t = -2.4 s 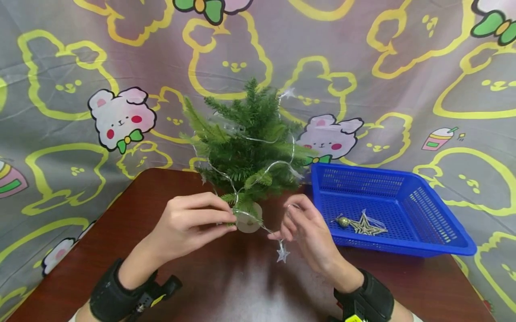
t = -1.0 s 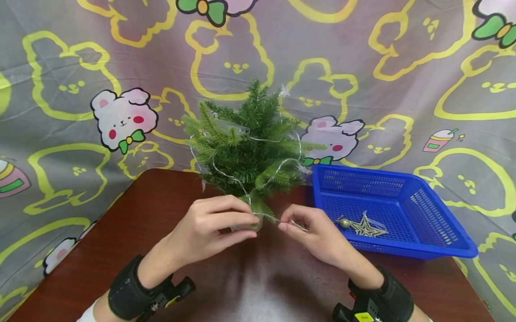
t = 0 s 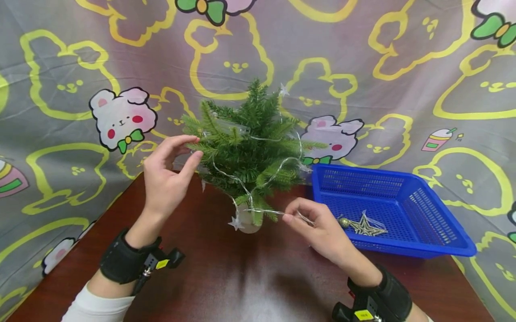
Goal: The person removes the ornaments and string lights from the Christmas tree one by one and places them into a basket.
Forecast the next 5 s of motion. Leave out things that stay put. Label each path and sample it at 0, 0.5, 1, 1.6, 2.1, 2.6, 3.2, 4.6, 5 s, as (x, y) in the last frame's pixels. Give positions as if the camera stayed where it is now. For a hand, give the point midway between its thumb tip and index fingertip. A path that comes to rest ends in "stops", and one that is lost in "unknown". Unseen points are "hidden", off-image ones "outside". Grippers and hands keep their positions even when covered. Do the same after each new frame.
star string lights: (266, 210) (269, 207) (271, 205) (278, 202) (281, 193) (280, 194) (280, 193) (254, 221) (258, 211)
left hand: (197, 144) (204, 152) (215, 160) (227, 167) (236, 170) (212, 164) (182, 145) (188, 147) (191, 151)
right hand: (285, 219) (293, 210) (302, 207) (311, 202) (317, 205) (308, 205) (296, 229) (260, 232) (273, 221)

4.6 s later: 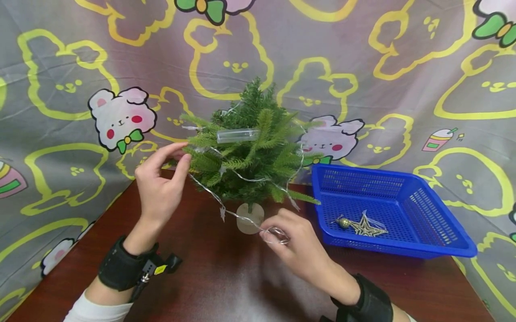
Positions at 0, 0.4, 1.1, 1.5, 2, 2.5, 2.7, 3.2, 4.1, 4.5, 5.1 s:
star string lights: (254, 222) (258, 212) (267, 200) (268, 200) (269, 205) (266, 206) (266, 206) (264, 210) (261, 207) (259, 206) (259, 201)
left hand: (187, 148) (190, 152) (201, 163) (205, 167) (207, 172) (214, 177) (219, 181) (227, 187) (229, 188) (172, 150) (180, 151)
right hand: (260, 233) (273, 222) (289, 206) (290, 202) (289, 201) (299, 197) (302, 196) (299, 192) (268, 214) (270, 214) (274, 208)

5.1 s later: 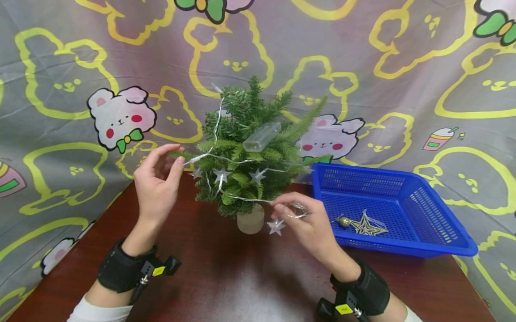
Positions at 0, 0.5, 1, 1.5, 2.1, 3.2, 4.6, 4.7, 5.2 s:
star string lights: (260, 200) (260, 199) (263, 200) (264, 199) (264, 196) (269, 192) (270, 190) (274, 189) (276, 189)
left hand: (180, 151) (183, 159) (189, 166) (196, 174) (204, 181) (227, 197) (239, 199) (242, 200) (218, 187)
right hand: (274, 207) (287, 199) (296, 200) (311, 194) (322, 194) (313, 195) (296, 225) (297, 223) (298, 220)

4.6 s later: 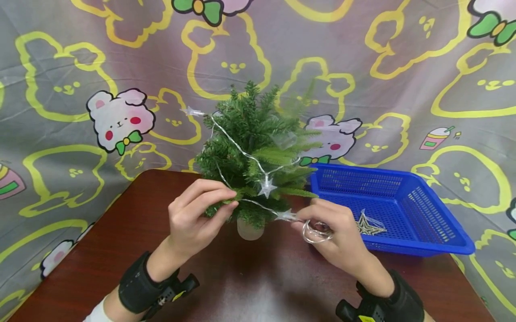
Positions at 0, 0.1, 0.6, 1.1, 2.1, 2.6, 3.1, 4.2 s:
star string lights: (268, 190) (272, 189) (273, 188) (274, 188) (280, 187) (289, 186) (294, 184) (285, 203)
left hand: (237, 199) (239, 200) (215, 187) (195, 159) (202, 171) (204, 175) (204, 178) (213, 192)
right hand: (293, 224) (295, 222) (296, 219) (288, 222) (291, 212) (301, 205) (301, 205) (309, 202)

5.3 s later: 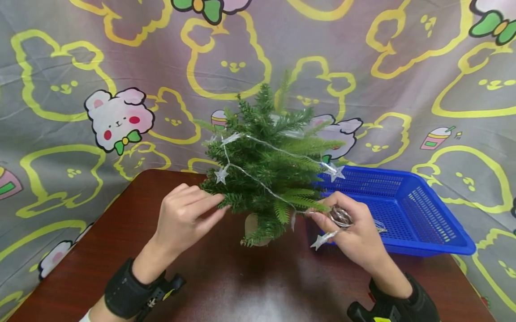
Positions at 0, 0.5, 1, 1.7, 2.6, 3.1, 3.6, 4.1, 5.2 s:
star string lights: (286, 201) (286, 199) (286, 197) (288, 194) (289, 193) (288, 192) (287, 191) (288, 187) (290, 186)
left hand: (226, 202) (230, 203) (233, 206) (239, 209) (238, 209) (215, 184) (224, 195) (229, 202) (246, 214)
right hand: (317, 218) (320, 217) (323, 215) (322, 214) (317, 208) (321, 209) (322, 207) (323, 205) (330, 201)

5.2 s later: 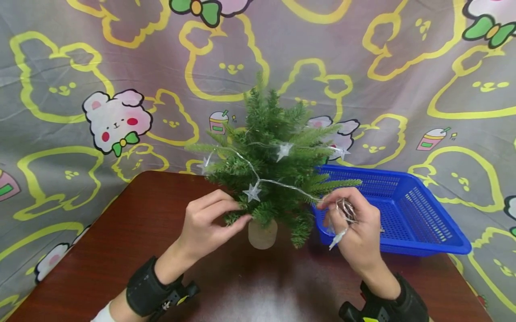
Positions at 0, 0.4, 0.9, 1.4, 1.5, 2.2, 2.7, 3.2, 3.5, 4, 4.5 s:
star string lights: (289, 186) (291, 182) (292, 182) (293, 182) (293, 182) (292, 183) (291, 183) (293, 185) (295, 187) (299, 191) (303, 192)
left hand: (245, 214) (252, 217) (255, 220) (261, 222) (262, 223) (226, 208) (192, 155) (203, 162) (207, 170) (220, 182) (222, 186)
right hand: (328, 201) (329, 197) (333, 196) (332, 189) (332, 189) (331, 192) (328, 194) (330, 185) (329, 182) (309, 192) (312, 195)

